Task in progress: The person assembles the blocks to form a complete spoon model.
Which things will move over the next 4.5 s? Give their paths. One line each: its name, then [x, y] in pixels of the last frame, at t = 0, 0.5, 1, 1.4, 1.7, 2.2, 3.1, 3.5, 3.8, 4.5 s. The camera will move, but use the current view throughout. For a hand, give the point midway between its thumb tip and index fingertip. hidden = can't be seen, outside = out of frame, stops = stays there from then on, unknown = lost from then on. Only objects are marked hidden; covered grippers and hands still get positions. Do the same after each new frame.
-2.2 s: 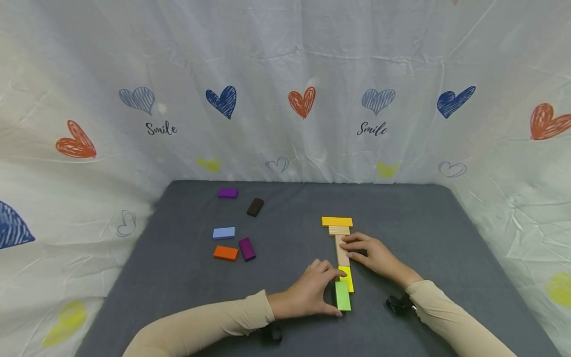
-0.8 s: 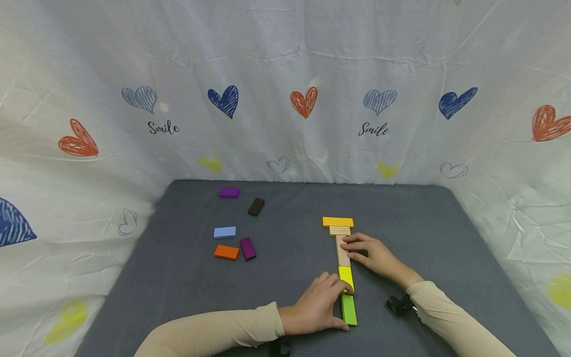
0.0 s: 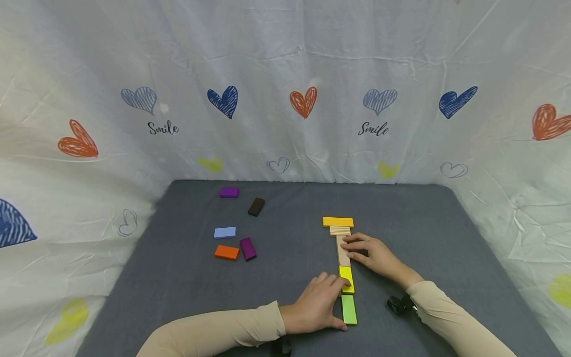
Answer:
left hand: [349, 308] [350, 307] [350, 306] [350, 306] [350, 306] [338, 296] [246, 221] [246, 209] [251, 203] [252, 205]

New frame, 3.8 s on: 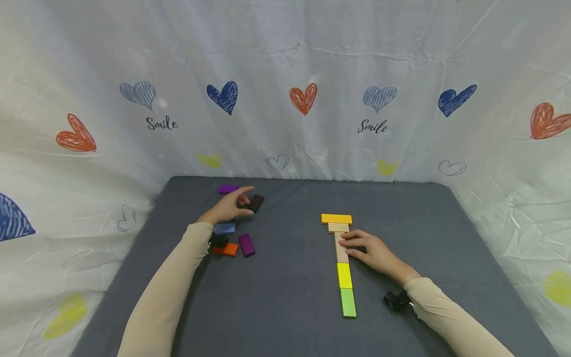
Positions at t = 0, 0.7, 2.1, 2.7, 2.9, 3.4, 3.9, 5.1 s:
dark brown block: [256, 203] [256, 202] [312, 200] [317, 205] stops
left hand: [250, 200] [251, 202] [307, 201] [313, 205] [314, 206] [314, 206] [314, 207] [284, 198]

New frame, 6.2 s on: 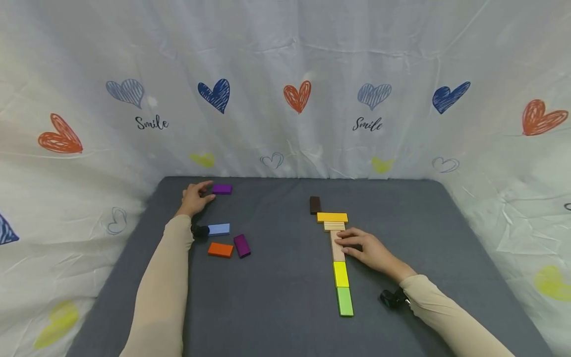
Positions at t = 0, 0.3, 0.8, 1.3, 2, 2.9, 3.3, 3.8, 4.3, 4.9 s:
bright purple block: [222, 188] [222, 188] [222, 189] [232, 183] [302, 193] [332, 206] stops
left hand: [209, 188] [209, 188] [211, 189] [222, 184] [292, 194] [322, 206] stops

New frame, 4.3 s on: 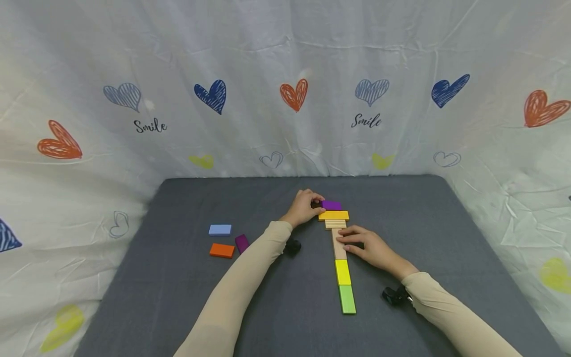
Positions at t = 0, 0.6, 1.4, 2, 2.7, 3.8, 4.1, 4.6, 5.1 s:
dark plum block: [242, 241] [242, 241] [242, 241] [242, 241] [242, 241] [243, 247] [244, 247] [254, 232] [285, 213]
left hand: [322, 205] [321, 205] [321, 206] [319, 202] [271, 214] [238, 240] [237, 241] [246, 230] [276, 212]

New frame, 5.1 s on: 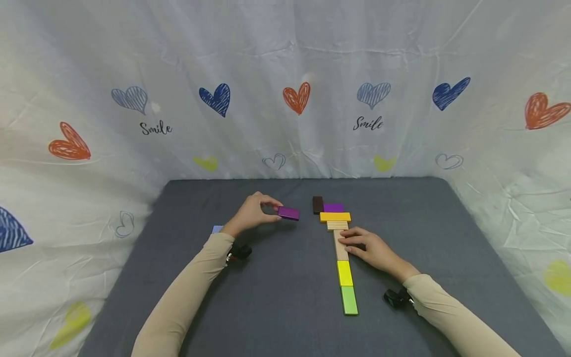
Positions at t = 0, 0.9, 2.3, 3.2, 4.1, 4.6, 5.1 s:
dark plum block: [288, 213] [329, 198] stops
left hand: [279, 213] [321, 198] [324, 198] [323, 198] [321, 197] stops

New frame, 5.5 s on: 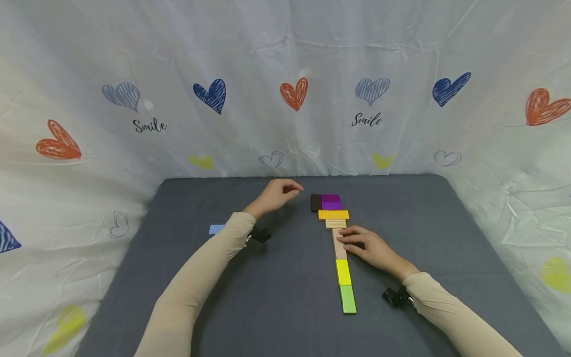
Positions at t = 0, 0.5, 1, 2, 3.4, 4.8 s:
orange block: [222, 251] [222, 251] [222, 251] [223, 251] [261, 222] [345, 196]
left hand: [297, 192] [236, 206] [217, 233] [219, 251] [260, 224] [340, 196]

